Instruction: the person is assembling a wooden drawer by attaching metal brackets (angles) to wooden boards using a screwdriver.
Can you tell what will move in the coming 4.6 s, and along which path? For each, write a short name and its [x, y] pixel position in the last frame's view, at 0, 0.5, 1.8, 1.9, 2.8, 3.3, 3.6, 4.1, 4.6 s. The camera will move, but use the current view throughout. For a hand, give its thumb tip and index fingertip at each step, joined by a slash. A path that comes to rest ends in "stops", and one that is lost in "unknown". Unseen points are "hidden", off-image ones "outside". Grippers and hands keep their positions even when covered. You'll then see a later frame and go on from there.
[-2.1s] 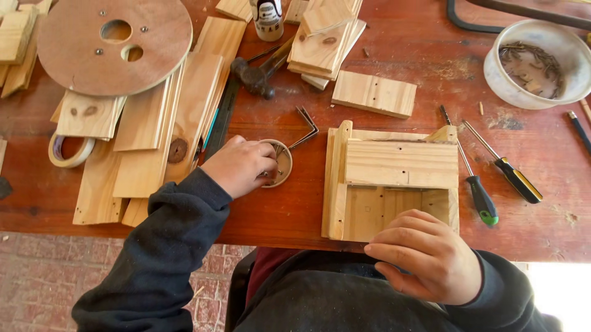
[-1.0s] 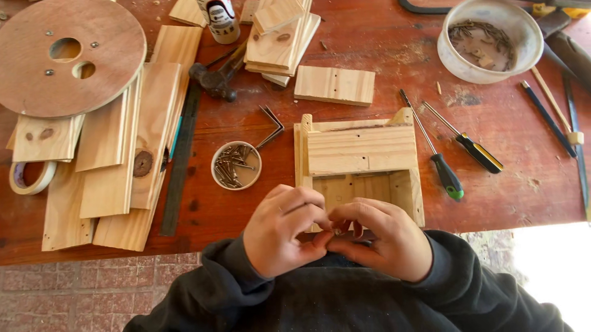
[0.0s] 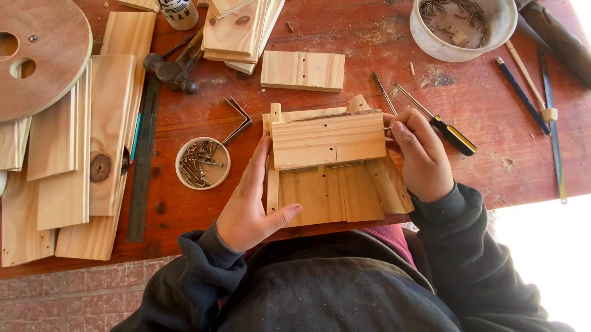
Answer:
metal angle bracket: [246, 121] [246, 121] [291, 116] [311, 103] [324, 138] [318, 128] [330, 115] [326, 155] [333, 138]
small metal screw: [387, 128] [406, 128] [408, 137] [408, 137] [394, 137] [394, 134] [395, 134] hidden hidden
left hand: [298, 205]/[264, 138] [264, 176]/[242, 123] [274, 135]/[269, 143] [309, 148]/[311, 145] [324, 127]/[329, 115] [317, 114]/[316, 112] [324, 105]/[328, 101] [325, 126]/[331, 111] [313, 92]/[320, 103]
right hand: [398, 123]/[395, 139] [420, 129]/[409, 133] [419, 134]/[416, 139] [419, 134]/[417, 137] [398, 133]/[398, 134] [396, 133]/[396, 134] [399, 133]/[398, 133] [369, 170]/[364, 163] [362, 167]/[356, 158]

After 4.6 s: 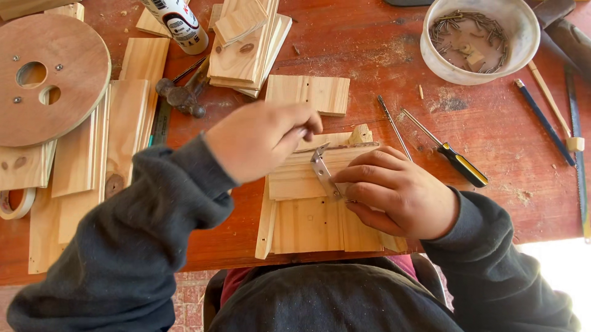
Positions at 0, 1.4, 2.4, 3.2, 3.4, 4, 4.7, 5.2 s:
left hand: [303, 125]/[312, 134] [321, 147]/[317, 146] [322, 147]/[311, 146] [322, 151]/[314, 148] stops
right hand: [349, 204]/[344, 193] [351, 194]/[350, 191] [355, 191]/[353, 188] [353, 192]/[353, 191] [353, 193]/[353, 190] [345, 171]/[337, 162] [331, 175]/[336, 171] [327, 180]/[327, 178]

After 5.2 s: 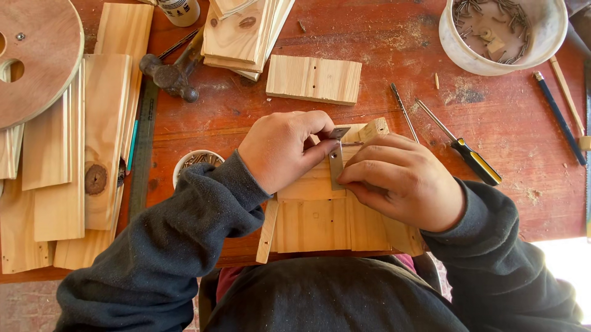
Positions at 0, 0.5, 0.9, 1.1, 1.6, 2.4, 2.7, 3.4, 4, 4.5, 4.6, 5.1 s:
metal angle bracket: [336, 157] [336, 157] [336, 156] [338, 150] [335, 148] [335, 145] [333, 143] [335, 143] [334, 144] [334, 132] [335, 133] [337, 138]
black and yellow screwdriver: [467, 154] [467, 154] [467, 154] [467, 154] [465, 152] [569, 163] [418, 143] [416, 148] [398, 165] [374, 133] [376, 132] [379, 164]
left hand: [336, 143]/[329, 140] [333, 144]/[328, 141] [318, 166]/[316, 138] [342, 181]/[341, 170] [341, 182]/[344, 181] [342, 181]/[340, 172] [339, 181]/[338, 179] [343, 181]/[336, 180] [342, 181]/[340, 177] [340, 180]/[326, 181] [341, 181]/[341, 174] [345, 187]/[319, 185]
right hand: [345, 181]/[344, 179] [346, 180]/[347, 180] [376, 181]/[380, 168] [449, 139]/[450, 141] [445, 161]/[468, 141] [576, 181]/outside [406, 185]/[389, 151] [415, 182]/[424, 112] [385, 185]/[378, 156] [344, 168]/[350, 96] [340, 165]/[349, 94] [334, 166]/[377, 97]

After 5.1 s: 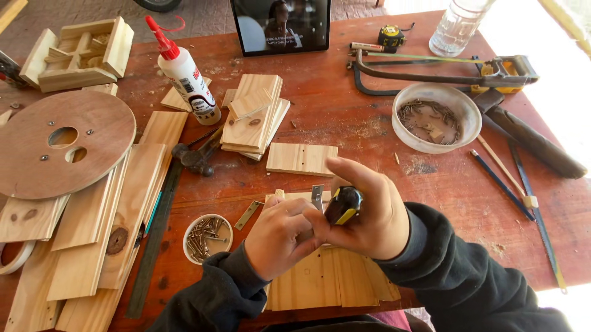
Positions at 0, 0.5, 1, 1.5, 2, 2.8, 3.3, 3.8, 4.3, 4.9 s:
black and yellow screwdriver: [343, 207] [334, 198] [330, 199] [328, 187] [338, 183] [335, 192] [341, 196] [338, 195] [340, 197] [328, 192]
left hand: [326, 236]/[306, 236] [329, 231]/[320, 232] stops
right hand: [312, 213]/[335, 162] [340, 214]/[341, 165] [329, 227]/[348, 178] [343, 198]/[341, 165] [332, 205]/[343, 140] [355, 193]/[339, 160] [328, 220]/[342, 166] [361, 200]/[348, 164] [327, 220]/[351, 168] [350, 197]/[358, 167]

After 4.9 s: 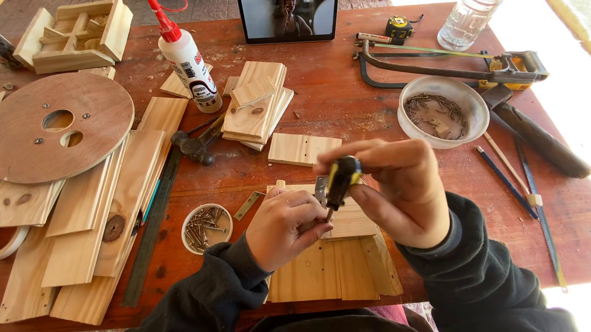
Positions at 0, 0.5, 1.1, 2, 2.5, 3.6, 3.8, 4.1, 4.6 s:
metal angle bracket: [320, 190] [320, 190] [320, 190] [324, 201] [321, 185] [321, 190] stops
black and yellow screwdriver: [340, 183] [347, 183] [350, 178] [367, 189] [345, 191] [337, 193] [346, 191] [349, 193] [354, 187]
right hand: [362, 188]/[373, 157] [346, 200]/[343, 154] [357, 194]/[361, 150] [361, 206]/[334, 164] [345, 210]/[327, 186] [352, 207]/[338, 169] [338, 217]/[351, 167] [373, 215]/[359, 168] [353, 205]/[372, 165]

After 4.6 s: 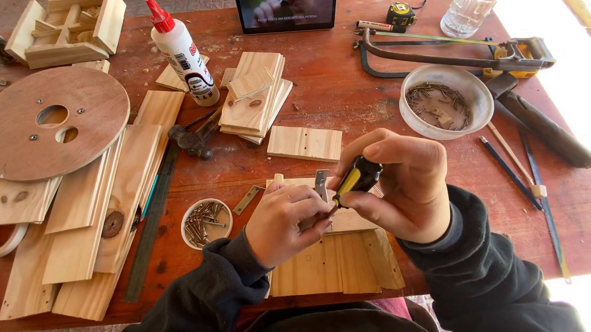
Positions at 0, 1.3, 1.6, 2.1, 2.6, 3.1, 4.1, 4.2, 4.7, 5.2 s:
metal angle bracket: [320, 184] [321, 185] [324, 198] [321, 185] [320, 185] [320, 185] [321, 186] [321, 186] [324, 195] [317, 207]
black and yellow screwdriver: [354, 181] [349, 191] [348, 198] [350, 188] [347, 184] [356, 180] [348, 186] [349, 188] [386, 217] [411, 264]
small pine board with pilot holes: [338, 216] [338, 216] [338, 216] [338, 216] [338, 216] [338, 216] [338, 216] [338, 216] [326, 210] [318, 205]
left hand: [328, 217]/[330, 214] [334, 222]/[330, 215] [332, 221]/[329, 217] [334, 222]/[330, 217] [332, 220]/[329, 217] [332, 221]/[326, 217] [329, 219]/[324, 218] [329, 221]/[325, 216] [320, 241]/[309, 188] [312, 212]/[301, 204]
right hand: [354, 199]/[373, 158] [359, 205]/[368, 160] [382, 192]/[363, 172] [357, 215]/[369, 163] [362, 193]/[367, 164] [338, 200]/[368, 150] [345, 198]/[366, 164] [346, 198]/[369, 161] [398, 224]/[401, 187] [432, 299]/[448, 286]

